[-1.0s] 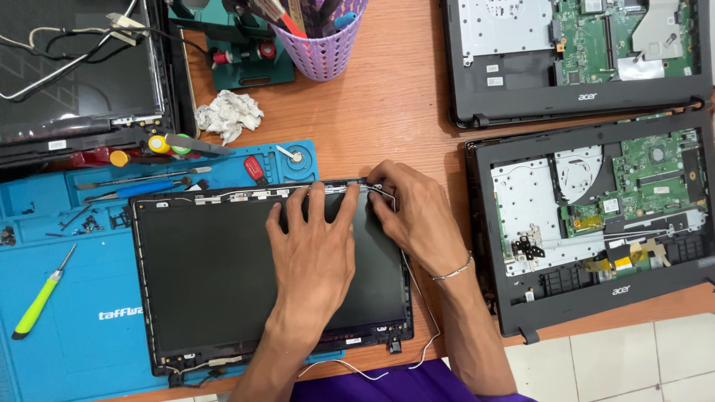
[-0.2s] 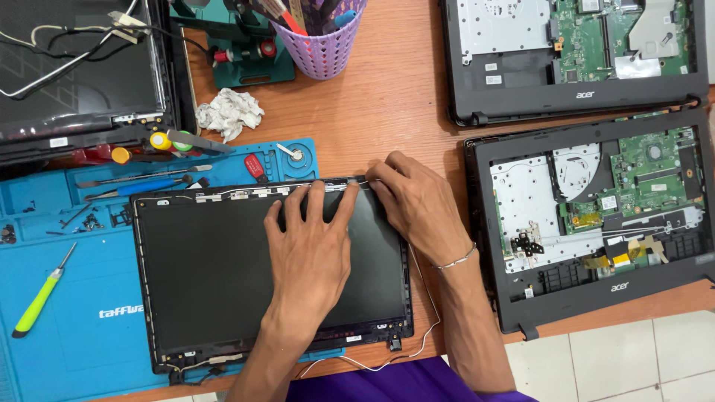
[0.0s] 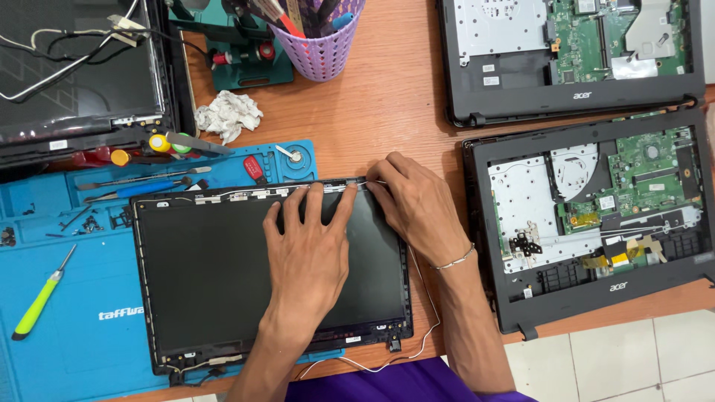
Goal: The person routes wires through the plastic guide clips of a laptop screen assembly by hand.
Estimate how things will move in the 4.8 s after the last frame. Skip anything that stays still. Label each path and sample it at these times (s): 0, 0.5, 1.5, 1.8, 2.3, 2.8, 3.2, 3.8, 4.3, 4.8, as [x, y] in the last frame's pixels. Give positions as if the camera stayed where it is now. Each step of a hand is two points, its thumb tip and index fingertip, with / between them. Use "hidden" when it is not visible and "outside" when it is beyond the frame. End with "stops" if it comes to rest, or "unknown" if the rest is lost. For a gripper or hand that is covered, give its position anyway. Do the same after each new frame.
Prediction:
right hand: [371, 185]/[376, 178] [373, 185]/[377, 180] [378, 186]/[382, 182] [378, 184]/[374, 179] [384, 201]/[379, 193] [387, 202]/[382, 194] [392, 192]/[388, 184] [391, 196]/[387, 191] [388, 200]/[384, 195] [390, 187]/[386, 181]

